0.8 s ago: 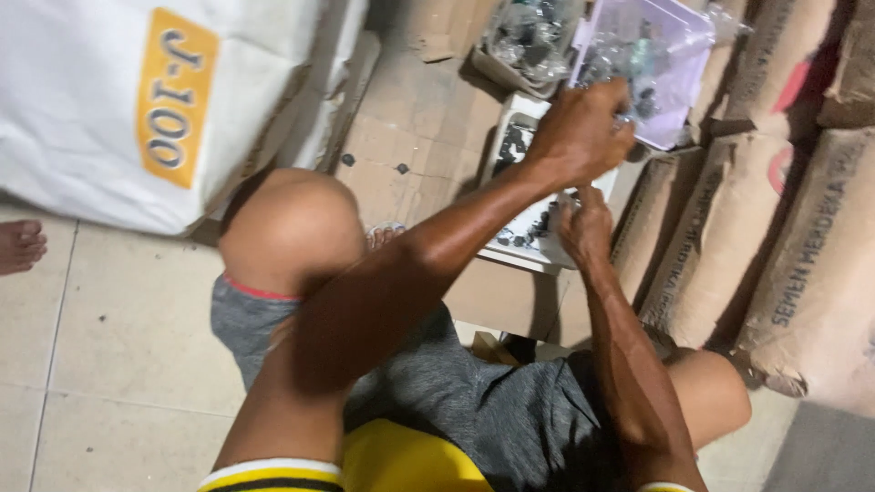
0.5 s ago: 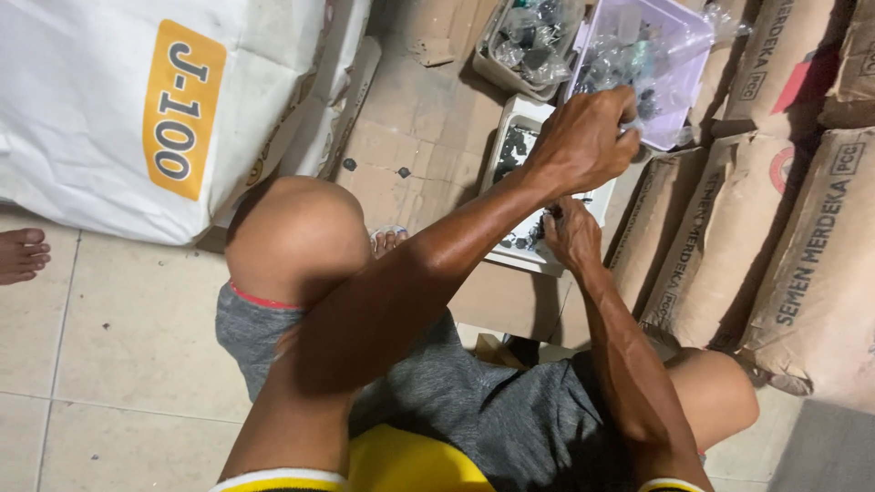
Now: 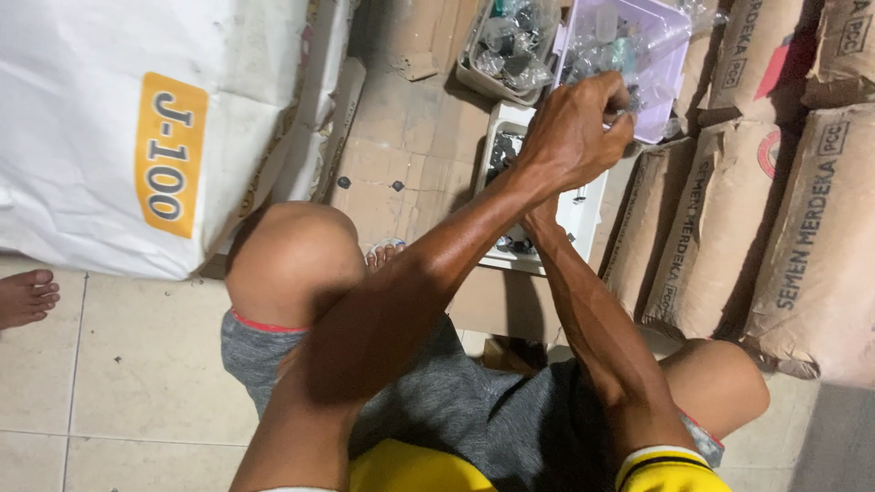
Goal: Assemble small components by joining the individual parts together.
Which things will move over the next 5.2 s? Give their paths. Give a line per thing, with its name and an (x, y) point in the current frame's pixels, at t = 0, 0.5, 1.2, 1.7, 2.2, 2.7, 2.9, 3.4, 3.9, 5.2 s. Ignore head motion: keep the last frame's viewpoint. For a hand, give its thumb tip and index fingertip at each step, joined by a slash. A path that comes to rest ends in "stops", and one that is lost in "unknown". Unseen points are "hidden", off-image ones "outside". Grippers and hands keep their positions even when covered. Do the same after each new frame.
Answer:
thin metal pin: hidden hidden hidden (586, 190) (582, 172) (609, 173) (613, 173) (601, 188) hidden hidden
small black plastic part: hidden hidden hidden hidden hidden (597, 168) (602, 171) (585, 178) (567, 154) hidden
left hand: (628, 116)/(624, 117) (622, 145)/(593, 151) (567, 163)/(571, 162) (568, 160)/(572, 159) (570, 172)/(584, 134) (589, 169)/(594, 173) (597, 172)/(602, 179) (593, 188)/(599, 180) (564, 160)/(569, 148) (609, 176)/(610, 188)
right hand: (511, 164)/(518, 168) (616, 158)/(615, 160) (536, 215)/(537, 211) (588, 202)/(593, 184) (583, 193)/(579, 184) (622, 182)/(625, 168) (617, 179)/(623, 171) (617, 177)/(620, 172) (556, 205)/(553, 193) (654, 205)/(661, 195)

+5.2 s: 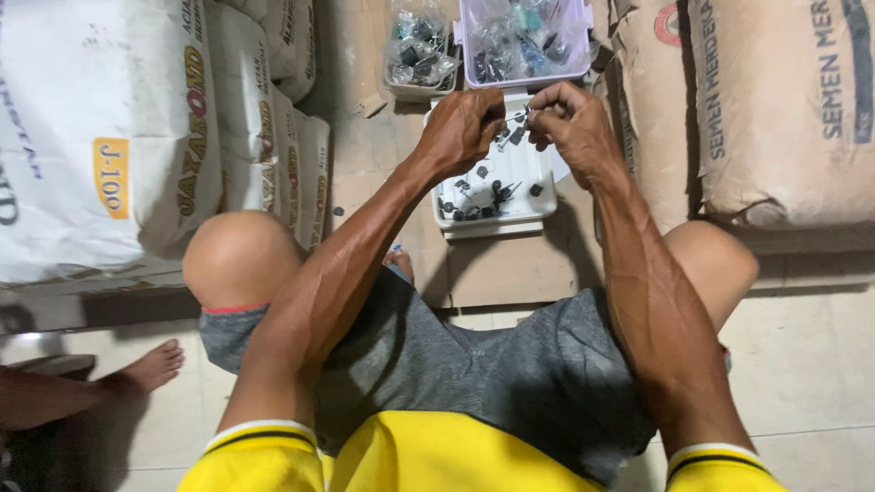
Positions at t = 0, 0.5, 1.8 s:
thin metal pin: (517, 119) (497, 142) (516, 138)
left hand: (492, 117)/(493, 124) (482, 145)/(487, 145) (492, 144)/(496, 138)
right hand: (536, 122)/(534, 111) (500, 150)/(502, 143) (532, 134)/(527, 126)

